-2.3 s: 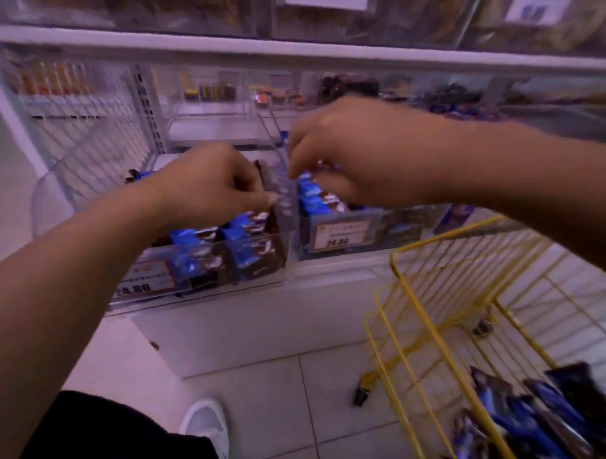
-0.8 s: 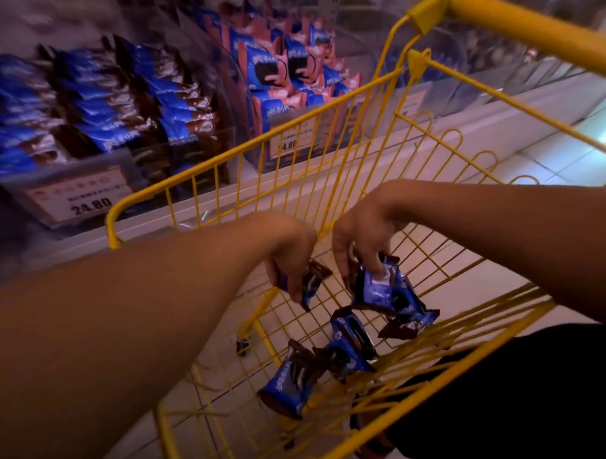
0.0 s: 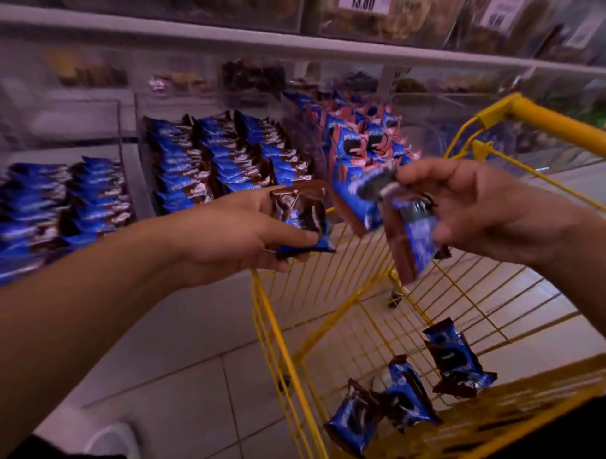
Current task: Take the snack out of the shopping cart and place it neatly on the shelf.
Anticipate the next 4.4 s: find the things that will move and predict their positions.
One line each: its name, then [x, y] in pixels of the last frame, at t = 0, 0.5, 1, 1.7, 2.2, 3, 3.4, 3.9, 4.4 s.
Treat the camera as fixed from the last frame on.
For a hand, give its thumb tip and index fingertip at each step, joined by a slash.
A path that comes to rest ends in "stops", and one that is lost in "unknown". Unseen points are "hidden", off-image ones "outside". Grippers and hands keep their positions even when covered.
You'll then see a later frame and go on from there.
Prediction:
blue and brown snack packet: [301, 220] [303, 247] [300, 241] [312, 209] [312, 205] [310, 217] [47, 143] outside outside
blue and brown snack packet: [365, 195] [335, 229] [329, 219] [329, 238] [344, 210] [325, 234] [71, 160] outside outside
blue and brown snack packet: [413, 234] [388, 269] [413, 181] [377, 236] [379, 236] [345, 258] [95, 180] outside outside
left hand: [321, 247]/[331, 222] [349, 205]/[361, 223] [333, 206]/[339, 214] [330, 230]/[354, 221] [350, 235]/[352, 198] [331, 287]/[312, 203] [40, 226]/[34, 116] outside outside
right hand: [455, 251]/[406, 188] [408, 260]/[363, 210] [429, 201]/[418, 152] [405, 251]/[394, 214] [405, 255]/[382, 174] [361, 288]/[321, 194] [100, 219]/[97, 157] outside outside

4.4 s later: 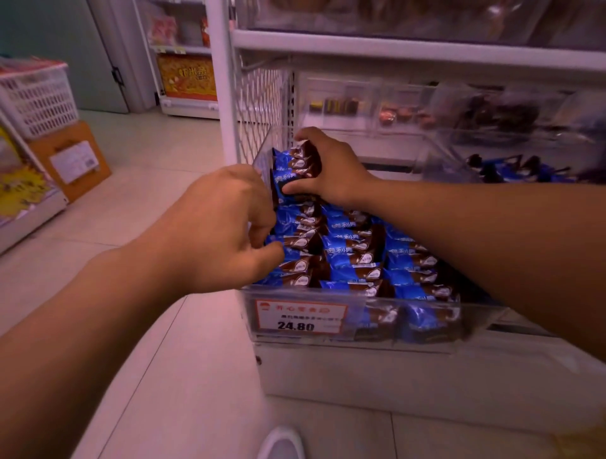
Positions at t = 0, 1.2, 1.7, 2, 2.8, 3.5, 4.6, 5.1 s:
left hand: [278, 246]/[249, 253] outside outside unknown
right hand: [283, 190]/[296, 141] outside outside outside outside outside outside outside

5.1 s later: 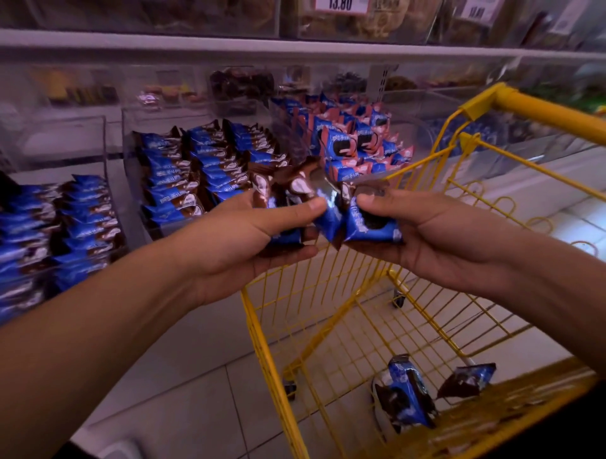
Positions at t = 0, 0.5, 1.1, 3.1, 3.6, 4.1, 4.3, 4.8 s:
blue and brown snack packet: [273, 208] [271, 237] [279, 232] outside outside outside outside hidden
blue and brown snack packet: [306, 201] [302, 229] [305, 248] outside outside outside outside hidden
blue and brown snack packet: [369, 214] [335, 218] [325, 263] outside outside outside outside hidden
left hand: [327, 208]/[333, 200] [313, 216]/[339, 215] [320, 313]/[327, 209] unknown
right hand: [362, 205]/[336, 198] [369, 216]/[349, 193] [331, 276]/[308, 225] outside outside outside [228, 244]/[243, 245] [474, 376]/[460, 350]

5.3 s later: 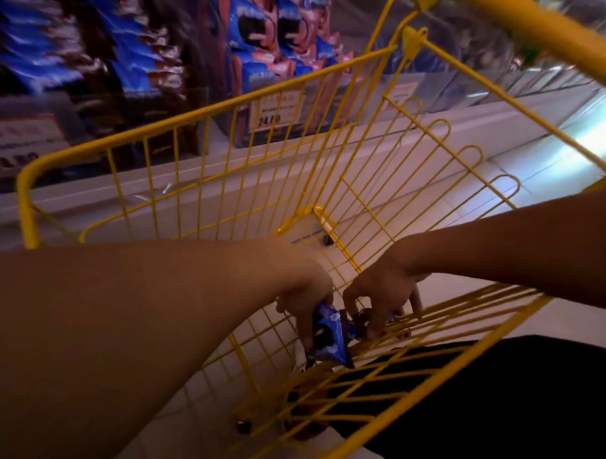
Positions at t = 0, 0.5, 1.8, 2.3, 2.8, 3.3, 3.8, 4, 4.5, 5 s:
blue and brown snack packet: [329, 335] [262, 303] [32, 27] [2, 5] [1, 17] outside outside outside outside outside
blue and brown snack packet: [371, 324] [293, 252] [215, 157] [168, 90] [166, 86] [131, 86] [89, 78] [80, 82] [98, 91] [83, 77]
blue and brown snack packet: hidden hidden [229, 81] [233, 66] [248, 48] [222, 82] [111, 67] [139, 92] [155, 40] [136, 98]
left hand: [309, 342]/[311, 316] [261, 284]/[230, 263] [123, 72]/[121, 47] [143, 119]/[164, 55] [115, 49]/[136, 53] [134, 102]/[166, 48] [56, 6]/[147, 48] [52, 37]/[139, 57] [69, 38]/[137, 65] [133, 197]/[157, 78]
right hand: [371, 333]/[359, 316] [272, 253]/[263, 276] [237, 173]/[203, 100] [156, 90]/[158, 74] [209, 72]/[204, 43] [183, 109]/[174, 9] [92, 77]/outside [120, 157]/outside [176, 68]/[149, 6] [157, 127]/[126, 52]

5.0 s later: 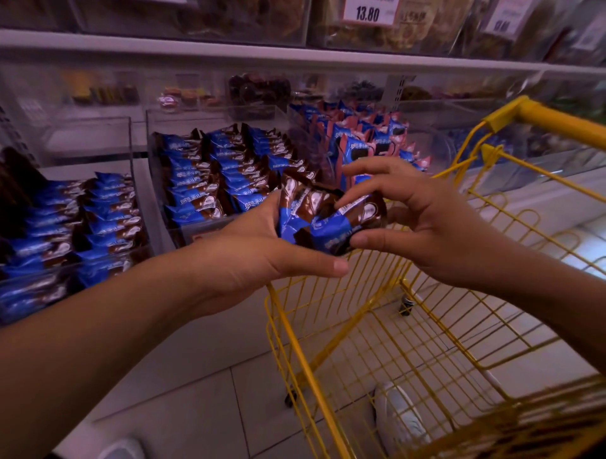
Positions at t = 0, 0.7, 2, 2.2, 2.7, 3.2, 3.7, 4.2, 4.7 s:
blue and brown snack packet: [294, 203] [308, 192] outside outside outside outside outside outside hidden
blue and brown snack packet: [310, 214] [313, 212] outside outside outside outside outside hidden hidden
blue and brown snack packet: [343, 225] [338, 239] outside outside outside outside outside hidden hidden
left hand: [342, 279]/[334, 206] [320, 275]/[325, 188] outside outside outside outside outside outside outside
right hand: [353, 240]/[340, 204] [338, 269]/[338, 161] outside outside outside outside outside outside outside

